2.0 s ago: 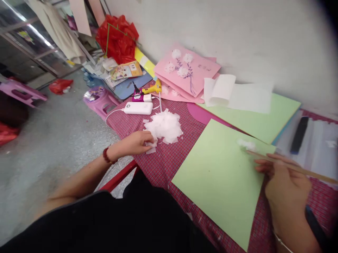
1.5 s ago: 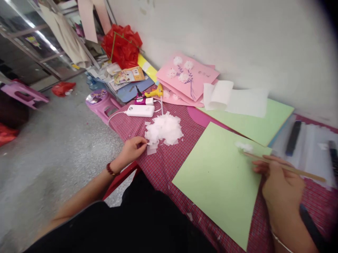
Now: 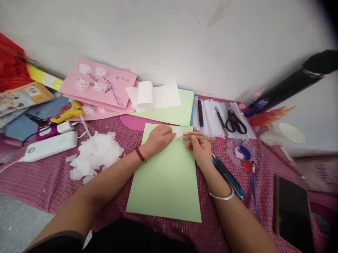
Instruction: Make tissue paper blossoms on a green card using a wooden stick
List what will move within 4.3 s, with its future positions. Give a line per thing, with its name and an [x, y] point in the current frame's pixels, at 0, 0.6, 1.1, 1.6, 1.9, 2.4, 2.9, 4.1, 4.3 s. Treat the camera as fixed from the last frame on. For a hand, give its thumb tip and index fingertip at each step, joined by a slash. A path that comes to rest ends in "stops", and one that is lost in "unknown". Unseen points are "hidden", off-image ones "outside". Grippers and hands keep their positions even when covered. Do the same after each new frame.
wooden stick: [199, 136] [195, 140] [187, 146] [200, 141] [197, 142] [197, 143] [198, 141] stops
small white tissue square: hidden hidden hidden hidden hidden [79, 186] [156, 133] [169, 125] [170, 125]
left hand: [172, 133]/[171, 136] [174, 137]/[172, 140] [162, 132]/[170, 128] [139, 78]/[151, 82] outside/[36, 78] [79, 187]/[77, 189] [152, 136]/[149, 138] [166, 121]/[165, 123] [166, 122]/[165, 124]
right hand: [192, 135]/[187, 137] [190, 139]/[185, 141] [181, 146]/[176, 144] [195, 139]/[193, 140] [191, 141]/[189, 143] [192, 141]/[191, 142] [194, 139]/[191, 140] stops

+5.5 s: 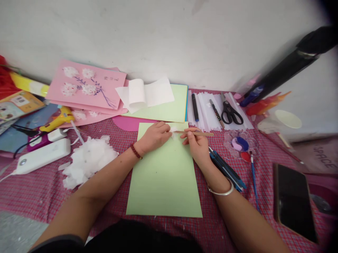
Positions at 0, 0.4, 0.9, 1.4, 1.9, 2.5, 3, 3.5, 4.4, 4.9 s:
wooden stick: [194, 133] [196, 133] [196, 133] [201, 137] [191, 138] [198, 135] [195, 138] [193, 139] [190, 134] [189, 135]
small white tissue square: hidden hidden hidden hidden hidden hidden hidden [73, 199] [163, 125] [163, 127]
left hand: [170, 134]/[169, 138] [170, 130]/[169, 135] [170, 136]/[168, 140] [169, 135]/[167, 139] [170, 131]/[169, 126] [156, 65]/[161, 69] [81, 195]/[87, 195] [69, 206]/[76, 203] [156, 124]/[156, 125] [155, 127]/[156, 128]
right hand: [189, 131]/[185, 133] [188, 131]/[185, 133] [189, 131]/[185, 132] [194, 134]/[190, 135] [185, 137]/[181, 137] [194, 133]/[191, 134] [188, 136]/[187, 138] [189, 137]/[189, 138] [185, 132]/[184, 133] [183, 134]/[181, 136]

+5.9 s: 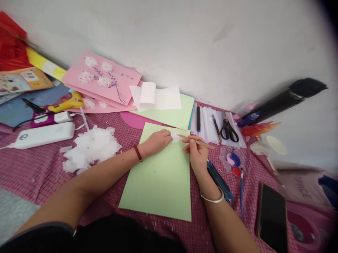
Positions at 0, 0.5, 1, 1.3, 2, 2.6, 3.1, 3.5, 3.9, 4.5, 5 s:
wooden stick: [196, 141] [189, 145] [184, 147] [197, 142] [194, 144] [193, 146] [191, 145] [190, 143] [192, 144] [192, 143] [196, 145]
small white tissue square: hidden hidden hidden hidden [85, 173] [95, 142] [168, 127] [167, 127] [169, 130] [172, 134] [175, 137]
left hand: [170, 140]/[168, 142] [172, 141]/[170, 144] [165, 126]/[166, 128] [164, 85]/[167, 88] [84, 182]/[90, 177] [93, 146]/[94, 146] [165, 126]/[165, 126] [163, 127]/[163, 128] [163, 128]/[165, 130] [166, 132]/[167, 135] [170, 139]/[169, 142]
right hand: [192, 139]/[189, 139] [185, 143]/[181, 143] [180, 147]/[176, 145] [193, 140]/[191, 141] [186, 143]/[184, 145] [187, 143]/[186, 146] [186, 142]/[183, 144] [187, 141]/[185, 141] [188, 142]/[186, 142] [187, 140]/[185, 140] [190, 141]/[188, 141]

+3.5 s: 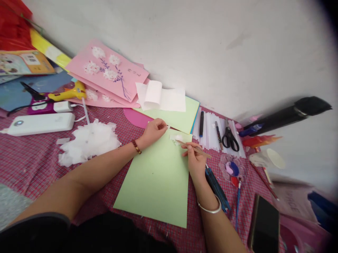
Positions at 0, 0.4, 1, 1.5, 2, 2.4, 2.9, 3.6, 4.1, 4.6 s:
wooden stick: [192, 148] [194, 149] [194, 147] [198, 151] [190, 149] [183, 153] [201, 150] [198, 151] [199, 151] [191, 150]
small white tissue square: [170, 129] [171, 132] [174, 136] [177, 139] [176, 140] [174, 140] hidden hidden hidden hidden
small white tissue square: hidden hidden hidden hidden hidden hidden hidden [93, 157] [162, 131] [168, 131]
left hand: [166, 128]/[165, 129] [166, 129]/[167, 132] [169, 133]/[169, 137] [172, 142]/[170, 144] [173, 143]/[173, 144] [165, 122]/[166, 125] [157, 94]/[155, 101] [91, 162]/[96, 163] [159, 133]/[158, 130] [163, 129]/[164, 130]
right hand: [189, 145]/[187, 145] [190, 146]/[188, 146] [189, 145]/[187, 144] [192, 146]/[190, 146] [186, 148]/[182, 147] [181, 152]/[177, 150] [193, 148]/[191, 149] [189, 148]/[189, 149] [194, 147]/[190, 149] [186, 147]/[183, 146]

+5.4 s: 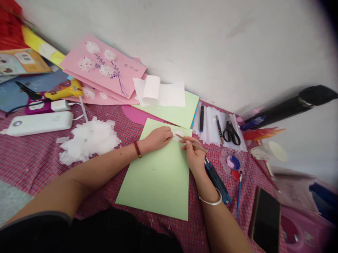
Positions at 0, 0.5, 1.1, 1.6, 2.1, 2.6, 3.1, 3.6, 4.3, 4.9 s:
wooden stick: [192, 143] [192, 144] [194, 146] [188, 146] [196, 147] [198, 146] [198, 146] [198, 147] [199, 147] [187, 147]
small white tissue square: hidden hidden hidden hidden hidden hidden hidden [89, 149] [147, 122] [171, 127]
left hand: [170, 137]/[169, 141] [171, 131]/[170, 136] [171, 137]/[169, 140] [167, 134]/[174, 132] [160, 113]/[164, 106] [126, 108]/[126, 110] [79, 154]/[83, 151] [87, 154]/[94, 152] [148, 127]/[146, 124] [166, 126]/[166, 128]
right hand: [188, 141]/[184, 140] [187, 140]/[184, 140] [190, 142]/[186, 143] [184, 145]/[180, 143] [192, 143]/[189, 143] [190, 143]/[189, 143] [189, 144]/[188, 144] [189, 143]/[187, 144] [195, 142]/[192, 143] [182, 145]/[178, 143]

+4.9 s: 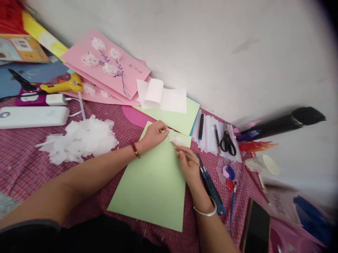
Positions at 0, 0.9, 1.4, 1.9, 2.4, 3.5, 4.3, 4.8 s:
wooden stick: [186, 154] [189, 153] [191, 152] [194, 152] [187, 155] [200, 154] [196, 153] [197, 153]
small white tissue square: [171, 133] [171, 136] [172, 136] [175, 141] [174, 142] hidden hidden hidden
small white tissue square: hidden hidden hidden hidden hidden hidden [94, 143] [67, 137]
left hand: [166, 131]/[166, 133] [163, 136]/[166, 138] [166, 135]/[167, 138] [170, 144]/[169, 148] [171, 146]/[171, 149] [152, 100]/[151, 106] [93, 150]/[97, 151] [62, 143]/[69, 137]
right hand: [181, 152]/[177, 149] [185, 151]/[181, 150] [187, 149]/[183, 148] [190, 150]/[186, 148] [183, 153]/[178, 151] [193, 150]/[190, 150] stops

